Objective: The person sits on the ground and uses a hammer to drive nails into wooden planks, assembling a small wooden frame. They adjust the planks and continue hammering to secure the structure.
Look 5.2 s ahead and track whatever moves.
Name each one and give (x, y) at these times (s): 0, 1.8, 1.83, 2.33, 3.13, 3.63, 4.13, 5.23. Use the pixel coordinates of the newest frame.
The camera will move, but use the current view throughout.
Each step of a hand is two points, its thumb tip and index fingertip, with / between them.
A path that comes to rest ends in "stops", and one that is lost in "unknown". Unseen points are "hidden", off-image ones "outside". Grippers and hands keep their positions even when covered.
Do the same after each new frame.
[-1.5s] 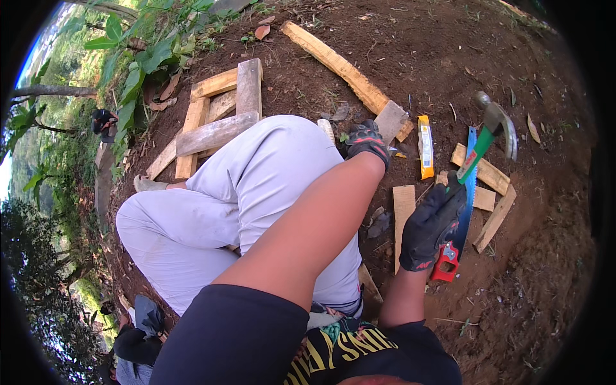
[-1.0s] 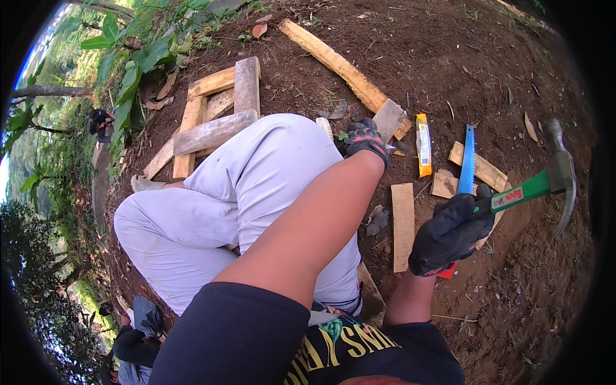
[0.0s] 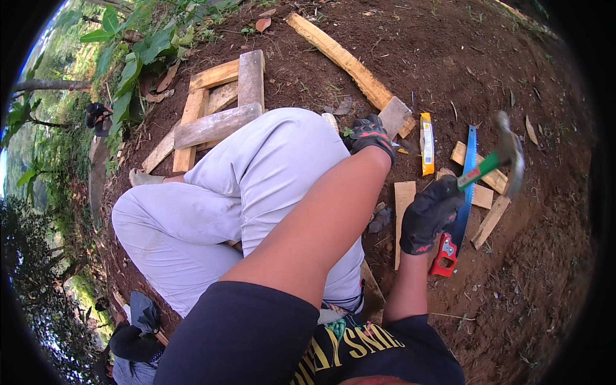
green-handled claw hammer: (480, 170) (437, 146) (437, 146) (436, 149) (434, 144) (441, 147) stops
short grey-brown plank: (385, 132) (374, 139) stops
left hand: (385, 149)/(367, 122) (394, 83)/(395, 72) (395, 85)/(397, 75) (398, 96)/(403, 94) (375, 85)/(368, 78) (378, 94)/(375, 90) (383, 93)/(380, 91) (387, 96)/(385, 91)
right hand: (434, 176)/(436, 178) (423, 163)/(423, 162) (422, 163)/(423, 162) (420, 164)/(421, 166) (417, 160)/(419, 164) (422, 162)/(423, 168) stops

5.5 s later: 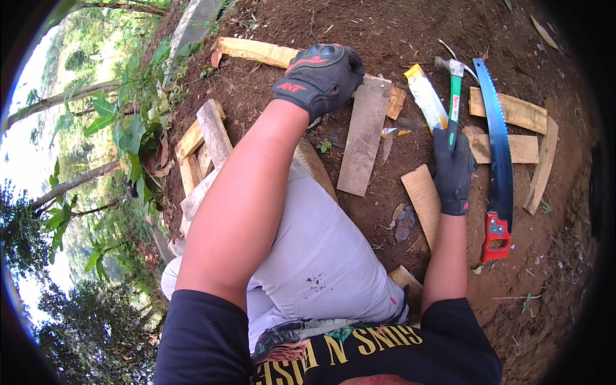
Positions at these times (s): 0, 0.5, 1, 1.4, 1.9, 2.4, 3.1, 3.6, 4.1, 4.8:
green-handled claw hammer: (454, 102) (454, 103) (454, 103) (454, 103) (453, 103) (455, 103) (418, 111) (433, 107) (405, 112) (407, 113)
left hand: (355, 76)/(354, 70) (354, 75)/(353, 72) (362, 76)/(358, 71) (375, 80)/(368, 71) stops
right hand: (439, 131)/(444, 132) (438, 131)/(444, 133) (438, 130)/(444, 134) (438, 131)/(444, 135) (437, 131)/(444, 136) (444, 133)/(445, 133) (432, 164)/(437, 141) (433, 165)/(439, 140) (421, 161)/(429, 138) (424, 163)/(434, 138)

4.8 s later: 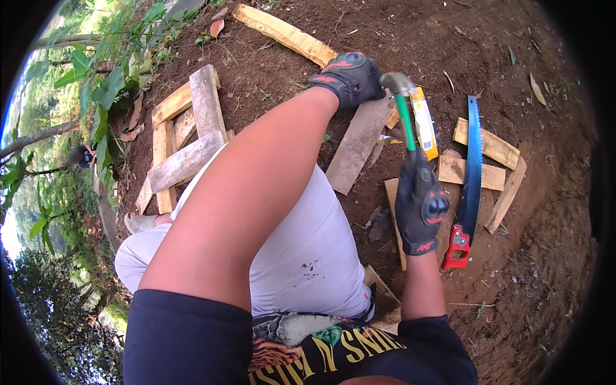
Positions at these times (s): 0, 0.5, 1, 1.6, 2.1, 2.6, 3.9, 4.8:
green-handled claw hammer: (406, 125) (428, 134) (427, 136) (443, 149) (396, 133) (449, 143) (460, 149) (412, 153)
short grey-brown plank: (359, 142) (359, 142) (362, 133) (366, 129) (363, 129) (364, 126) (365, 129) (358, 132)
left hand: (380, 92)/(371, 83) (378, 92)/(370, 83) (375, 147)/(368, 110) (384, 115)/(387, 102) (358, 146)/(358, 123) (358, 145)/(358, 120) (360, 149)/(362, 117) (372, 146)/(350, 121)
right hand: (412, 172)/(425, 152) (413, 176)/(425, 158) (413, 170)/(424, 151) (412, 174)/(432, 155) (400, 169)/(413, 151) (419, 173)/(431, 157) (426, 171)/(439, 156) (400, 179)/(409, 168)

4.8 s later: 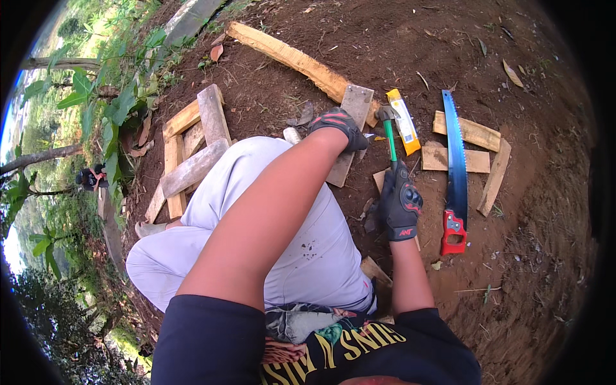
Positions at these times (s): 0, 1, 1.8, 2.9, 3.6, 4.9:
short grey-brown plank: (347, 135) (314, 132) (117, 195) (130, 291) (109, 194) (177, 154)
left hand: (361, 147)/(341, 128) (305, 167)/(356, 96) (132, 190)/(93, 162) (138, 293)/(122, 288) (118, 194)/(114, 176) (176, 148)/(177, 146)
right hand: (389, 175)/(397, 164) (389, 164)/(394, 157) (390, 159)/(396, 152) (295, 282)/(265, 269) (116, 168)/(128, 169) (171, 173)/(190, 152)

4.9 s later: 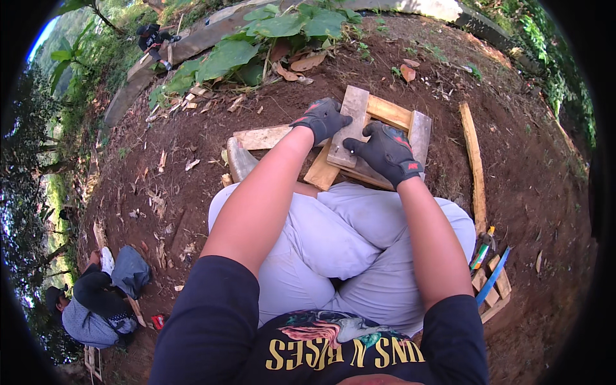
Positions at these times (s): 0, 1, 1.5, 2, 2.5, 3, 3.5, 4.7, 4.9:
short grey-brown plank: (349, 127) (352, 122) (352, 122) (352, 123) (351, 124) (354, 124) (353, 125) (323, 110) (315, 99)
left hand: (350, 121)/(342, 114) (349, 128)/(348, 109) (348, 138)/(344, 131) (349, 138)/(346, 132) (349, 139)/(342, 135) (354, 141)/(343, 140) (353, 141)/(339, 139) (328, 107)/(320, 110) (314, 96)/(311, 96)
right hand: (347, 144)/(369, 142) (352, 147)/(361, 131) (353, 146)/(361, 133) (353, 148)/(364, 133) (353, 146)/(361, 134) (358, 141)/(359, 131) (356, 143)/(360, 133) (450, 205)/(465, 191) (468, 288)/(473, 286)

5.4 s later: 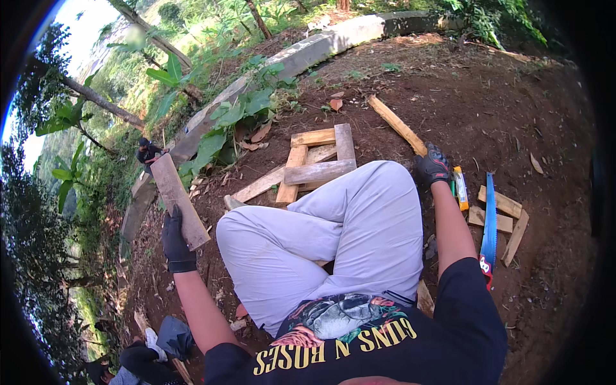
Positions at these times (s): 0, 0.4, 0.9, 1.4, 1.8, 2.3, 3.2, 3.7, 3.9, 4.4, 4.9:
short grey-brown plank: (179, 202) (185, 307) (204, 351) (203, 363) (186, 323) (147, 254) (179, 184) (158, 126) (138, 122) (182, 123) (277, 137)
long rough yellow plank: (404, 131) (398, 123) (413, 112) (476, 112) (439, 55) (238, 182) (205, 245) (198, 197) (221, 163) (207, 168) (239, 177)
left hand: (174, 209)/(180, 203) (183, 311)/(188, 310) (198, 353)/(208, 353) (198, 360)/(205, 359) (183, 328)/(188, 322) (144, 270)/(155, 257) (170, 186)/(184, 185) (148, 126)/(158, 123) (127, 125)/(131, 125) (177, 124)/(178, 114) (268, 142)/(272, 136)
right hand: (422, 160)/(432, 148) (420, 147)/(427, 140) (440, 140)/(442, 139) (479, 126)/(475, 125) (438, 50)/(418, 51) (222, 202)/(221, 201) (205, 288)/(220, 281) (256, 197)/(259, 185) (286, 161)/(293, 149) (285, 138)/(288, 128) (287, 138)/(287, 141)

